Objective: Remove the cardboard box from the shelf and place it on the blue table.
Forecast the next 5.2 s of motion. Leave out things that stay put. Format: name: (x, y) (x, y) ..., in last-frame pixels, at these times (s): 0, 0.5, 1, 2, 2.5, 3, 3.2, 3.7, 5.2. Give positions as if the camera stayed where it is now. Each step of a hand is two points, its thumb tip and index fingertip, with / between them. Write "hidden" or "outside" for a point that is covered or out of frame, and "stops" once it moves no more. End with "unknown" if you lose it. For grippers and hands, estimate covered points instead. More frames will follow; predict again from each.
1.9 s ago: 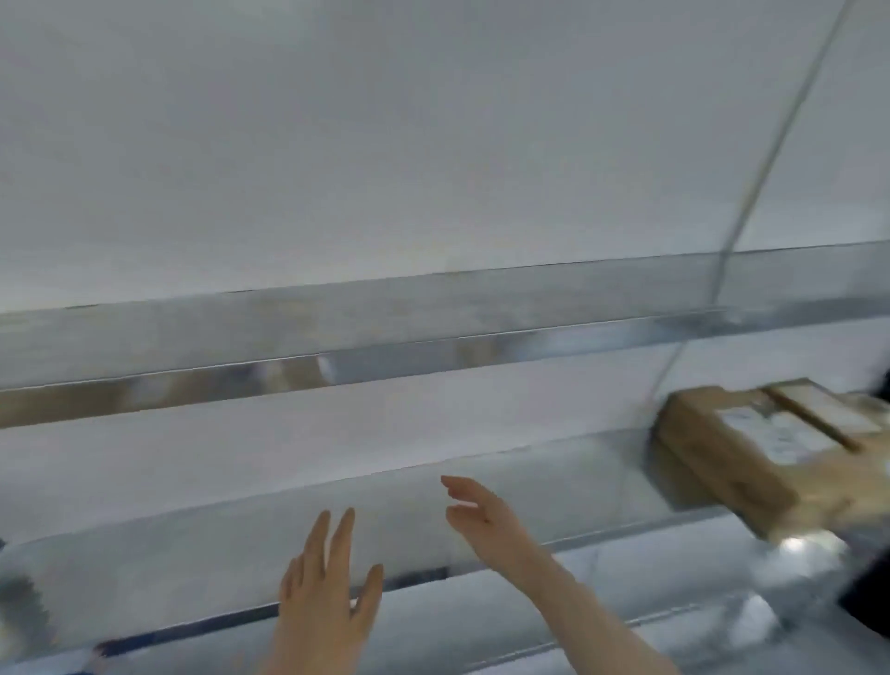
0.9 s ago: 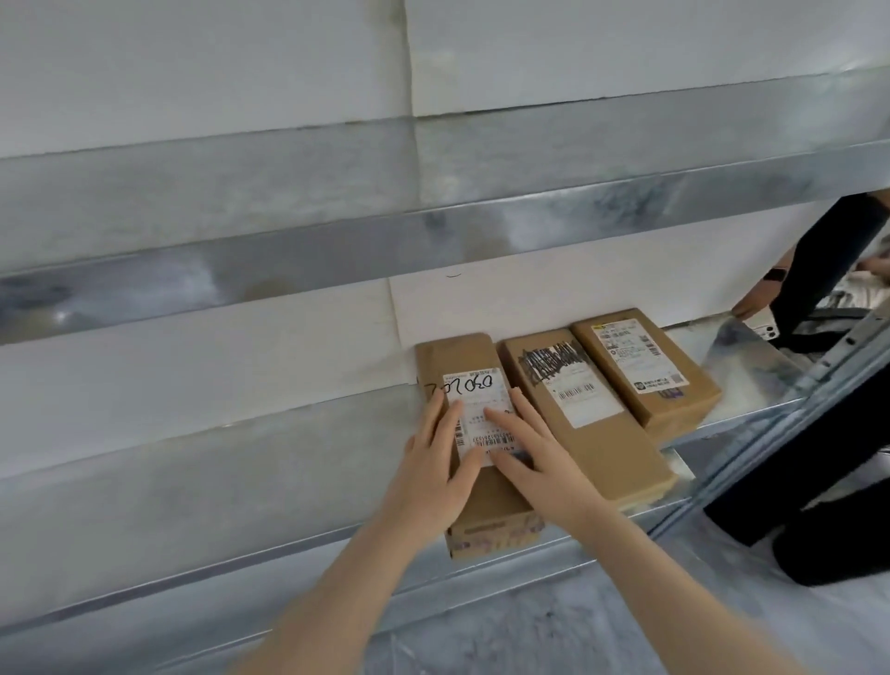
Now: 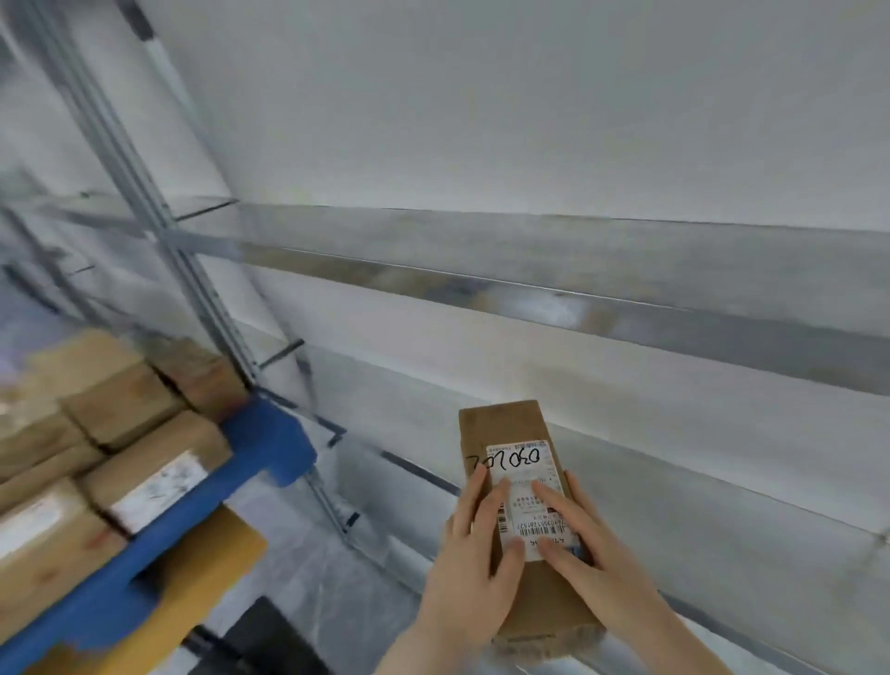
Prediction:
long cardboard box with handwritten numbers on its label: (526, 522) (198, 401) (165, 313) (150, 323) hidden hidden hidden hidden (163, 327)
left hand: (517, 534)/(509, 477) (196, 407)/(184, 375) (153, 305)/(135, 288) (149, 311)/(138, 294) (415, 433)/(434, 418) outside outside outside outside
right hand: (535, 537)/(532, 485) (217, 405)/(198, 372) (165, 299)/(149, 281) (192, 315)/(181, 300) (499, 439)/(506, 412) outside outside outside outside

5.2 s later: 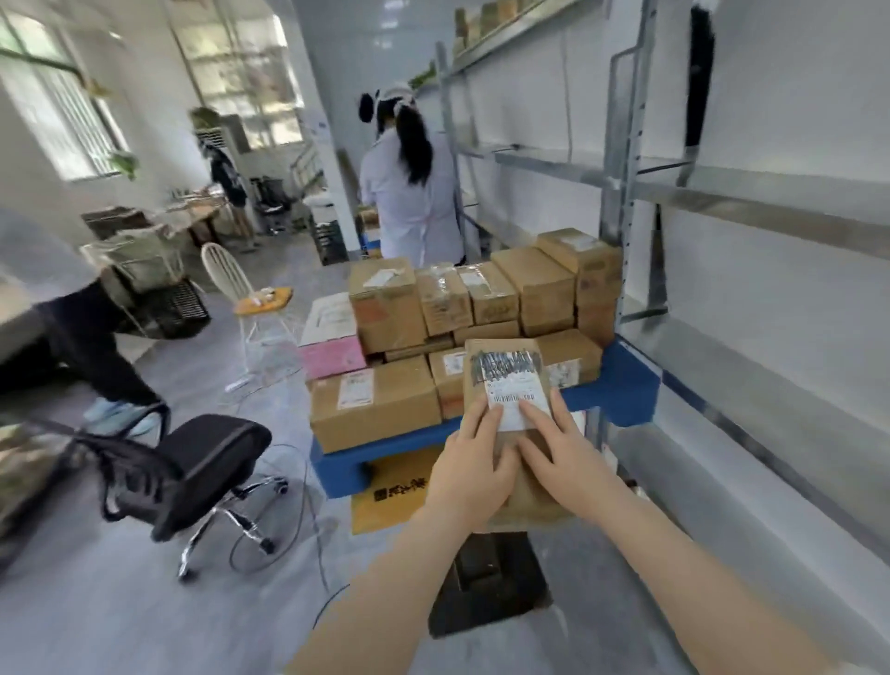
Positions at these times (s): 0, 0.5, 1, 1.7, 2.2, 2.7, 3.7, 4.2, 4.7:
long cardboard box with a scribbled-out label: (515, 425) (364, 392) (370, 391) (363, 375) (364, 363) (371, 360) stops
left hand: (512, 442)/(498, 401) (359, 391)/(345, 372) (376, 387)/(358, 377) (327, 370)/(314, 360) (332, 366)/(316, 356) (542, 382)/(543, 368) unknown
right hand: (518, 438)/(521, 399) (364, 387)/(356, 364) (375, 379)/(354, 371) (385, 385)/(363, 358) (395, 371)/(369, 346) (596, 383)/(602, 345) unknown

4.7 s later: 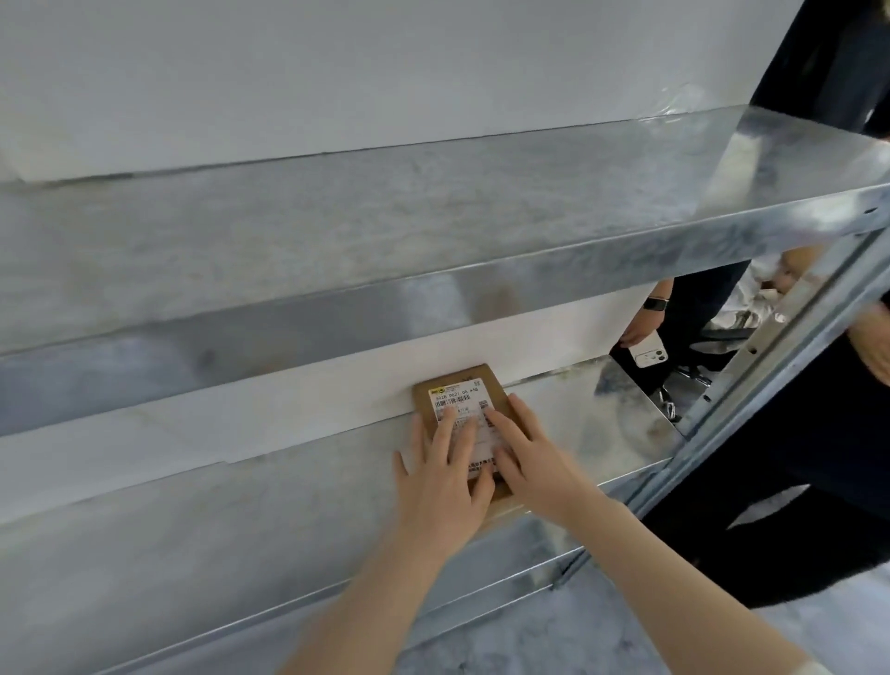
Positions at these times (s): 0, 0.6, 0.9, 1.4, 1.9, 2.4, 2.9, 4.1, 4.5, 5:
small cardboard box with a yellow-cornered white label: (470, 438) (420, 482) (222, 576) hidden hidden hidden hidden hidden hidden hidden
left hand: (488, 465)/(469, 417) (436, 508)/(415, 454) (223, 600)/(199, 545) unknown
right hand: (494, 447)/(486, 408) (440, 488)/(433, 443) (235, 585)/(223, 529) unknown

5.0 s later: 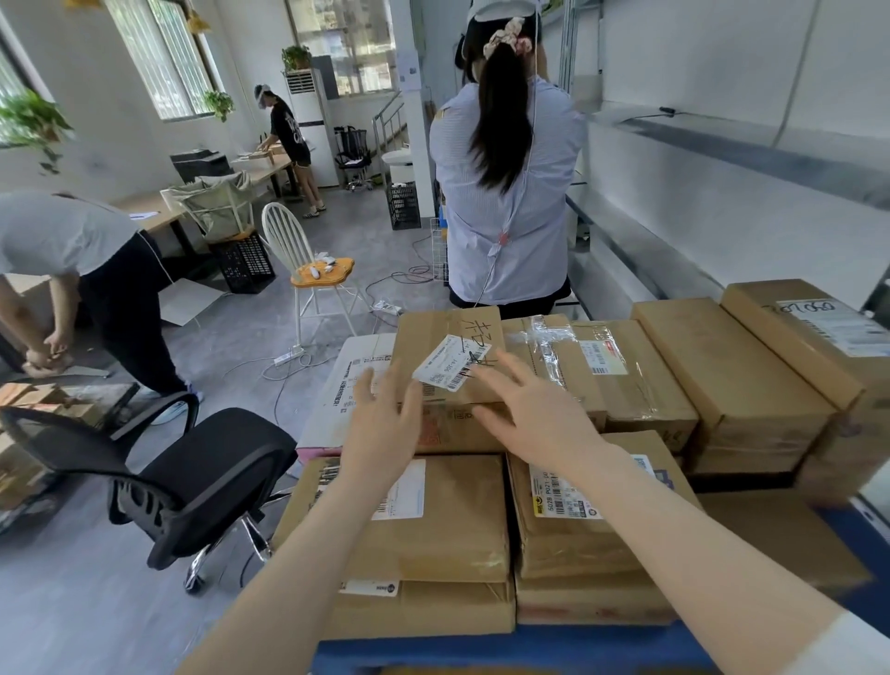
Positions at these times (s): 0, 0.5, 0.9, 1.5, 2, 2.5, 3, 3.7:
left hand: (411, 385)/(408, 362) (359, 414)/(353, 403) (357, 430)/(352, 421) (344, 435)/(330, 427) (350, 433)/(326, 424) (362, 438)/(343, 413) (380, 446)/(365, 419) (461, 408)/(450, 375)
right hand: (476, 406)/(474, 362) (551, 407)/(559, 374) (615, 438)/(629, 404) (738, 391)/(751, 355) (704, 406)/(708, 379) (632, 430)/(624, 397) (638, 428)/(628, 390) (594, 429)/(588, 383)

